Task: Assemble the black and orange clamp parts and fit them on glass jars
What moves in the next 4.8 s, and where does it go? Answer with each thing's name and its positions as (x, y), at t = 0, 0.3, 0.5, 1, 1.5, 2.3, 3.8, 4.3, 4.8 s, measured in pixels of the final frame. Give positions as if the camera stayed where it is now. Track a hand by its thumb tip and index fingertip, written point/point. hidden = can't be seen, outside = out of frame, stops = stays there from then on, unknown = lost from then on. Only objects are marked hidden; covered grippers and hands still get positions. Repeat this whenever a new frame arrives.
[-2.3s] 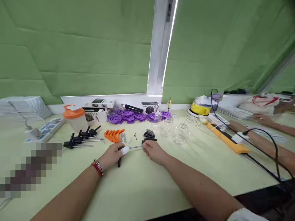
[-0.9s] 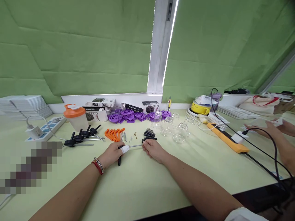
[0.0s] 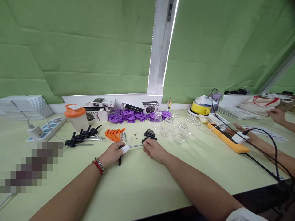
black clamp part with metal rods: (124, 148) (124, 148) (124, 148) (124, 148) (124, 148) (124, 148) (123, 149) (122, 144) (127, 128)
left hand: (130, 147)/(125, 152) (131, 147)/(125, 152) (131, 147)/(125, 152) (131, 147)/(125, 153) (130, 147)/(125, 153) (130, 147)/(125, 152) (130, 148)/(125, 153) (124, 138)/(125, 146) (115, 135)/(116, 131)
right hand: (142, 143)/(145, 148) (143, 142)/(145, 148) (142, 146)/(143, 145) (142, 144)/(145, 148) (143, 143)/(144, 146) (143, 144)/(144, 148) (143, 147)/(144, 149) (136, 150)/(138, 152) (134, 133)/(135, 134)

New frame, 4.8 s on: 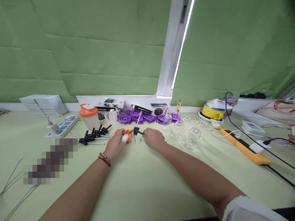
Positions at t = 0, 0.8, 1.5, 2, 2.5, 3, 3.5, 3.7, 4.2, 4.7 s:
black clamp part with metal rods: (137, 130) (145, 124) (141, 123) stops
black clamp part with metal rods: (105, 130) (104, 129) (125, 150) (130, 159) (135, 156) (136, 154) (135, 153) (135, 153) (136, 153) (135, 151)
left hand: (126, 136)/(126, 132) (108, 135)/(113, 132) (131, 145)/(137, 143) (139, 154)/(140, 159) (139, 162)/(138, 157) (139, 158)/(137, 153) (139, 157)/(137, 153) (139, 157)/(137, 153) (139, 156)/(138, 153) (139, 154)/(136, 150)
right hand: (144, 134)/(145, 136) (150, 128)/(152, 130) (147, 142)/(146, 143) (144, 146)/(143, 149) (150, 147)/(151, 149) (153, 148)/(154, 147) (153, 147)/(154, 148) (153, 147)/(154, 148) (153, 146)/(155, 149) (152, 144)/(154, 149)

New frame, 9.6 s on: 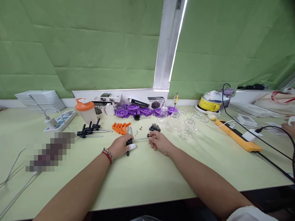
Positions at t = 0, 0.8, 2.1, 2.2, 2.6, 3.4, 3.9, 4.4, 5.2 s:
black clamp part with metal rods: (130, 142) (130, 142) (130, 142) (130, 142) (130, 142) (129, 140) (127, 129) (141, 117) (140, 118)
black clamp part with metal rods: (96, 126) (96, 126) (96, 126) (96, 126) (96, 126) (96, 126) (96, 126) (94, 127) (99, 119)
left hand: (135, 145)/(134, 142) (136, 145)/(133, 142) (135, 145)/(133, 142) (135, 145)/(133, 142) (135, 145)/(133, 143) (134, 142)/(132, 139) (127, 133)/(125, 124) (100, 133)/(106, 126) (105, 127)/(113, 117)
right hand: (149, 137)/(150, 138) (149, 136)/(150, 139) (148, 138)/(150, 139) (148, 138)/(150, 140) (148, 138)/(150, 141) (147, 138)/(149, 141) (134, 137)/(136, 140) (145, 123)/(146, 123) (135, 123)/(135, 118)

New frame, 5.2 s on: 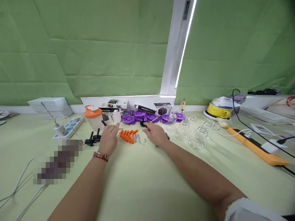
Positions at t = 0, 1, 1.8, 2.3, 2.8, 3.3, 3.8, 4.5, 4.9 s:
black clamp part with metal rods: (108, 127) (135, 155) (133, 149) (133, 149) (138, 152) stops
left hand: (114, 135)/(121, 125) (145, 154)/(147, 154) (139, 147)/(137, 151) (139, 153)/(136, 150) (144, 156)/(141, 152) (144, 156)/(141, 153) stops
right hand: (145, 131)/(144, 125) (150, 146)/(149, 148) (150, 137)/(151, 138) (152, 138)/(151, 139) (158, 150)/(158, 148) (159, 148)/(157, 147) (158, 148)/(158, 148) (158, 147)/(161, 152) (157, 146)/(161, 154)

